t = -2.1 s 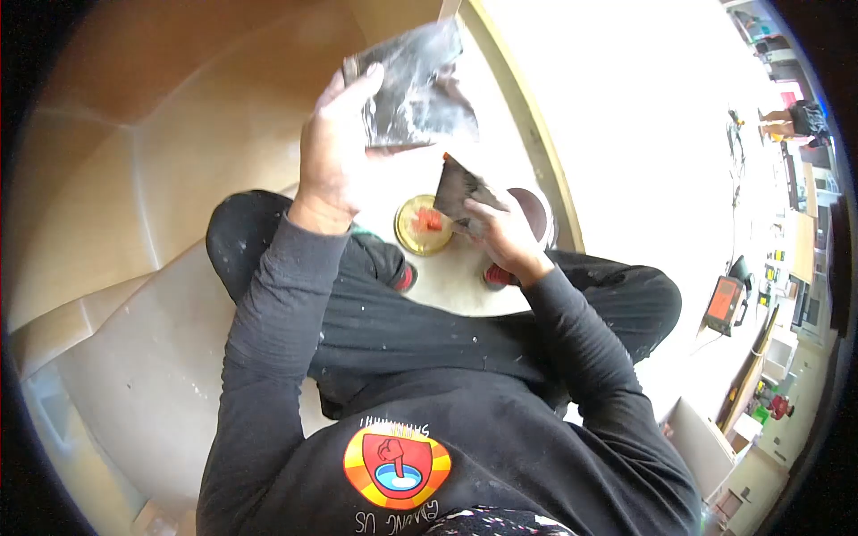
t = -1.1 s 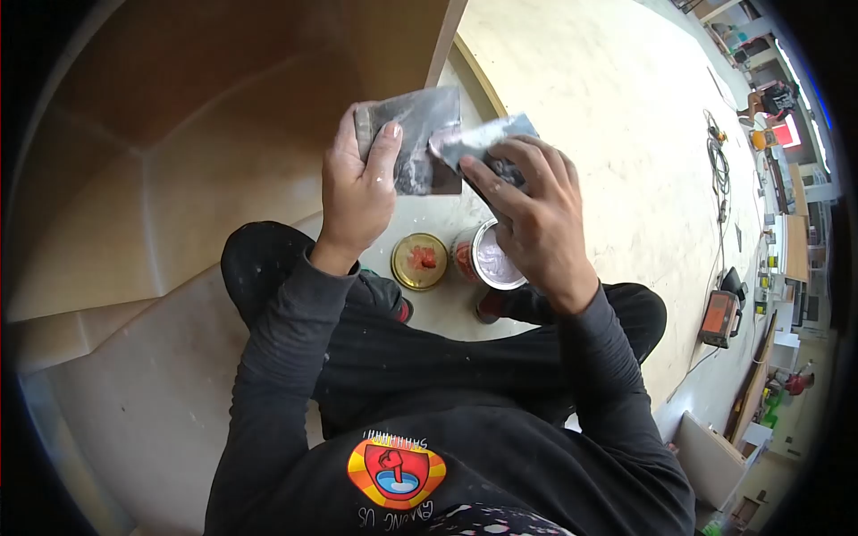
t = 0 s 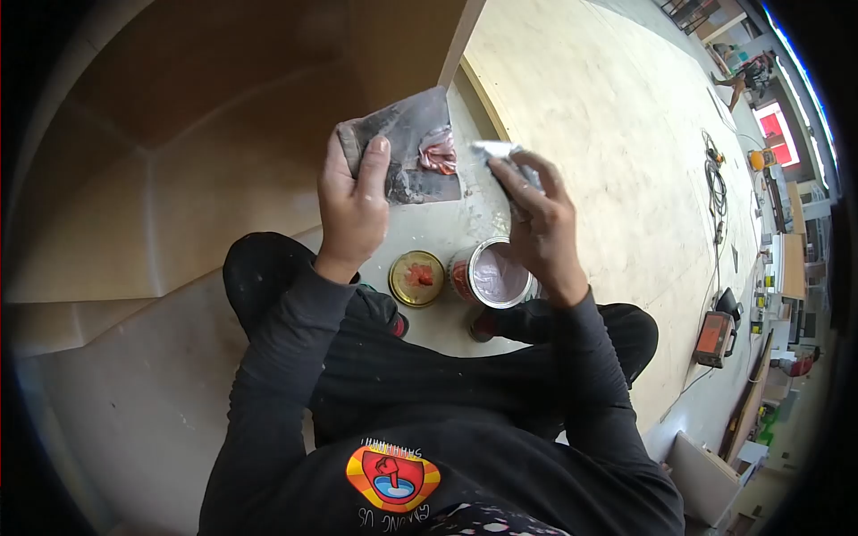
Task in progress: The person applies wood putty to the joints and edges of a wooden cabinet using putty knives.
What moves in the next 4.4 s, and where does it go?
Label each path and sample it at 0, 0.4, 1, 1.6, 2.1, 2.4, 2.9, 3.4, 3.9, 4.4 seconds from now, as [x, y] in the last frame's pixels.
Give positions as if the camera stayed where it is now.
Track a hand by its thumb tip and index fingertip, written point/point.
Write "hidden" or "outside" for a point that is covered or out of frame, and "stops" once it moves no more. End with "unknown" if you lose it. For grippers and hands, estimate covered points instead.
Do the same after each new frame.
wide metal putty scraper: [405, 147] [411, 146] [406, 142] [404, 143] [375, 138] [396, 146] [388, 133] [385, 133] stops
smaller metal putty scraper: [509, 172] [457, 182] [484, 168] [491, 159] [485, 157] [448, 156] [475, 155] [492, 137] [469, 152] [457, 148]
left hand: [378, 140]/[387, 127] [395, 145]/[397, 132] [389, 139]/[391, 120] [389, 136]/[388, 127] [336, 125]/[354, 113] [380, 137]/[385, 110] [373, 134]/[374, 111] [364, 131]/[367, 115] stops
right hand: [509, 191]/[491, 159] [477, 216]/[437, 178] [492, 205]/[465, 170] [512, 186]/[480, 147] [472, 186]/[480, 135] [441, 206]/[442, 156] [484, 189]/[457, 155] [504, 167]/[478, 130] [482, 185]/[463, 159] [478, 182]/[451, 154]

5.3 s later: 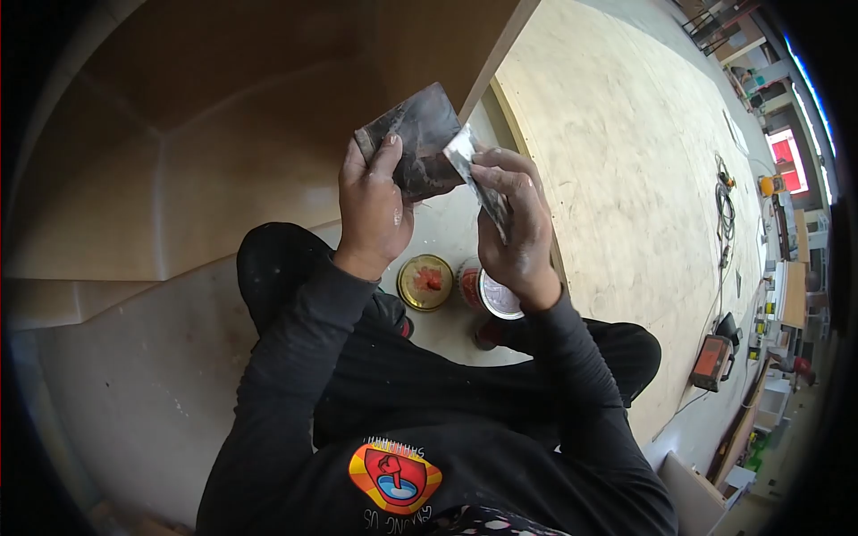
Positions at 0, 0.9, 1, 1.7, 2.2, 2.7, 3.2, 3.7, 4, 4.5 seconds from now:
wide metal putty scraper: [412, 143] [411, 135] [418, 135] [423, 139] [409, 131] [407, 130] [412, 144] [421, 137] [376, 116] [409, 128]
smaller metal putty scraper: [477, 177] [521, 164] [515, 150] [508, 163] [527, 160] [517, 165] [483, 172] [493, 149] [489, 162] [514, 161]
left hand: [395, 135]/[400, 116] [389, 133]/[392, 114] [400, 131]/[400, 115] [396, 128]/[405, 114] [379, 122]/[387, 105] [381, 135]/[379, 111] [394, 142]/[397, 117] [408, 144]/[400, 123] [354, 118]/[350, 97] [378, 129]/[379, 104]
right hand: [491, 206]/[475, 171] [536, 193]/[516, 158] [542, 188]/[508, 147] [509, 208]/[503, 148] [557, 169]/[540, 136] [536, 189]/[513, 147] [507, 197]/[479, 170] [513, 195]/[472, 159] [503, 197]/[477, 158] [522, 174]/[513, 142]

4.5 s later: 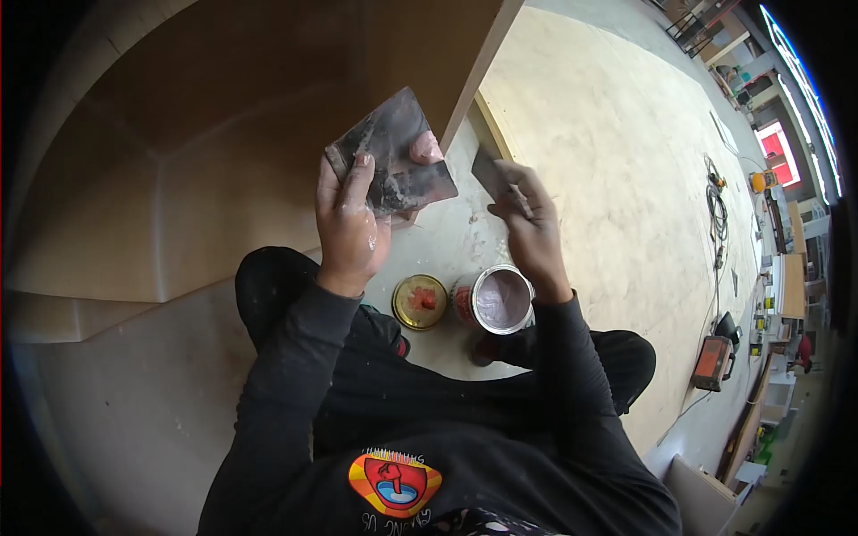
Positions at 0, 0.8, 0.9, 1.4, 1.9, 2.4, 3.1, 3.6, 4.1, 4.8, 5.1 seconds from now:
wide metal putty scraper: [394, 155] [389, 158] [392, 156] [379, 151] [300, 128] [329, 136] stops
smaller metal putty scraper: [496, 181] [517, 169] [524, 168] [484, 180] [516, 115] outside outside outside outside outside [601, 5]
left hand: [366, 158]/[366, 134] [360, 159]/[362, 134] [364, 159]/[364, 134] [363, 161]/[356, 135] [279, 134]/[271, 115] [306, 137]/[303, 118] stops
right hand: [504, 193]/[494, 163] [582, 173]/[536, 142] [591, 173]/[541, 141] [484, 222]/[473, 182] [498, 172]/[494, 127] [578, 41]/outside [581, 29]/outside [557, 48]/outside [538, 12]/outside [600, 34]/outside [581, 54]/outside

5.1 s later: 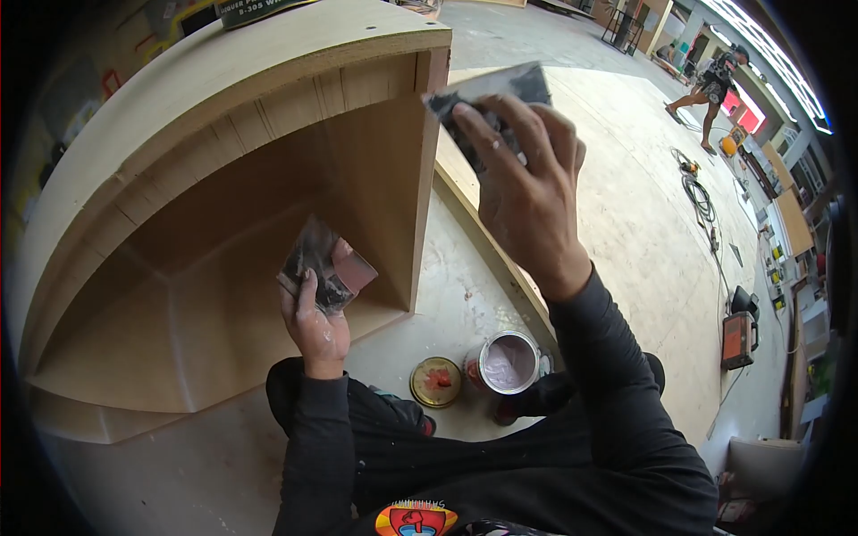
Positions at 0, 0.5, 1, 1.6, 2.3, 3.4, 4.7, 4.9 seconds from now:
smaller metal putty scraper: [491, 111] [455, 165] [506, 177] [491, 81] [465, 144] [462, 189] [474, 117] [456, 187]
right hand: [488, 160]/[461, 116] [451, 215]/[437, 174] [540, 168]/[506, 149] [471, 125]/[465, 74] [443, 197]/[427, 165] [438, 209]/[445, 178] [454, 158]/[452, 117] [438, 224]/[436, 189]

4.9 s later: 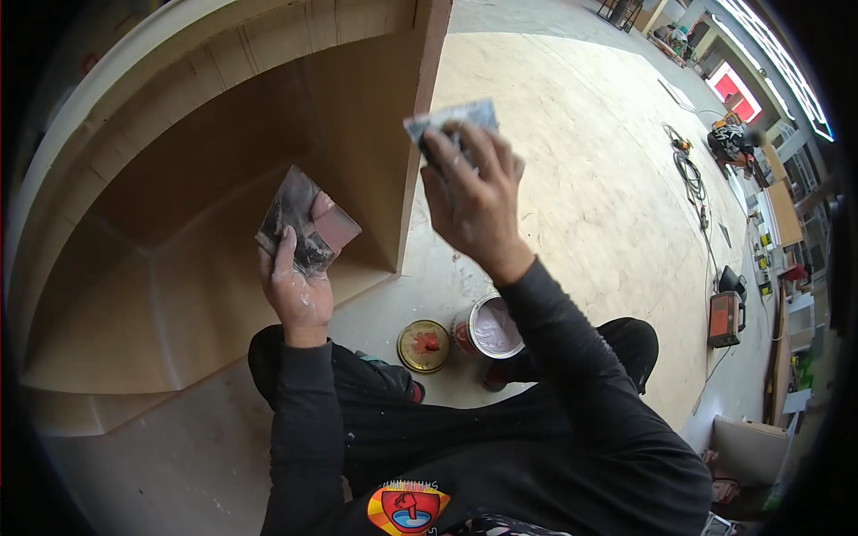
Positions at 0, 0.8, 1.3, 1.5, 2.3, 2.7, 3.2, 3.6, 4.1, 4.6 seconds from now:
wide metal putty scraper: [306, 222] [363, 245] [339, 233] [339, 229] [291, 227] [292, 225] [297, 224] stops
smaller metal putty scraper: [453, 134] [425, 240] [481, 246] [460, 235] [477, 141] [422, 180] [452, 138] [438, 114] [465, 110] [437, 189]
left hand: [286, 229]/[281, 209] [334, 243]/[339, 221] [314, 238]/[309, 212] [317, 241]/[306, 220] [266, 235]/[260, 220] [267, 235]/[262, 218] stops
right hand: [431, 174]/[431, 135] [431, 277]/[424, 246] [536, 225]/[483, 215] [475, 246]/[455, 223] [450, 181]/[443, 152] [415, 216]/[399, 195] [436, 176]/[429, 139] [415, 151]/[432, 112] [445, 140]/[446, 99] [422, 220]/[418, 191]

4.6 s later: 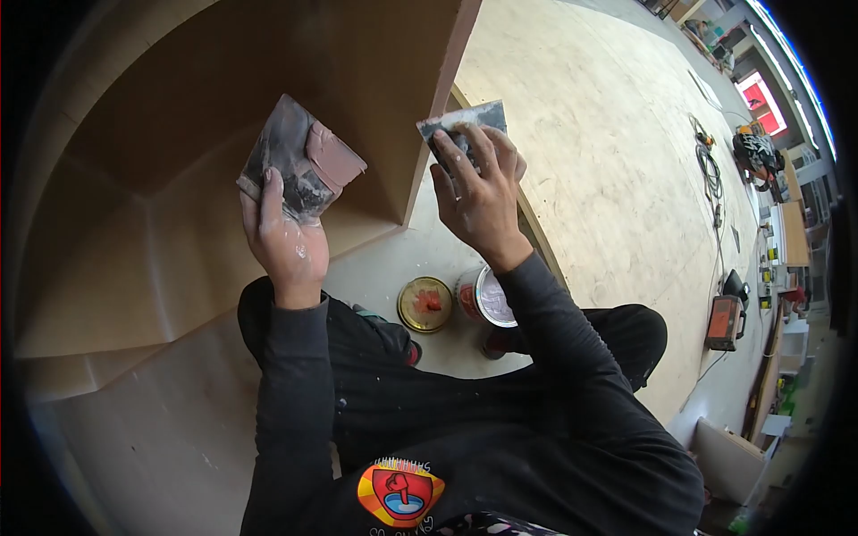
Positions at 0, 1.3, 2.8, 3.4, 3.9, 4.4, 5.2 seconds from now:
smaller metal putty scraper: [464, 134] [444, 160] [442, 163] [452, 145] [431, 159] [457, 152] [437, 179]
right hand: [442, 168]/[443, 133] [425, 185]/[431, 154] [419, 190]/[420, 182] [431, 178]/[432, 147] [404, 187]/[423, 161] [429, 177]/[436, 147] [416, 205]/[413, 193]

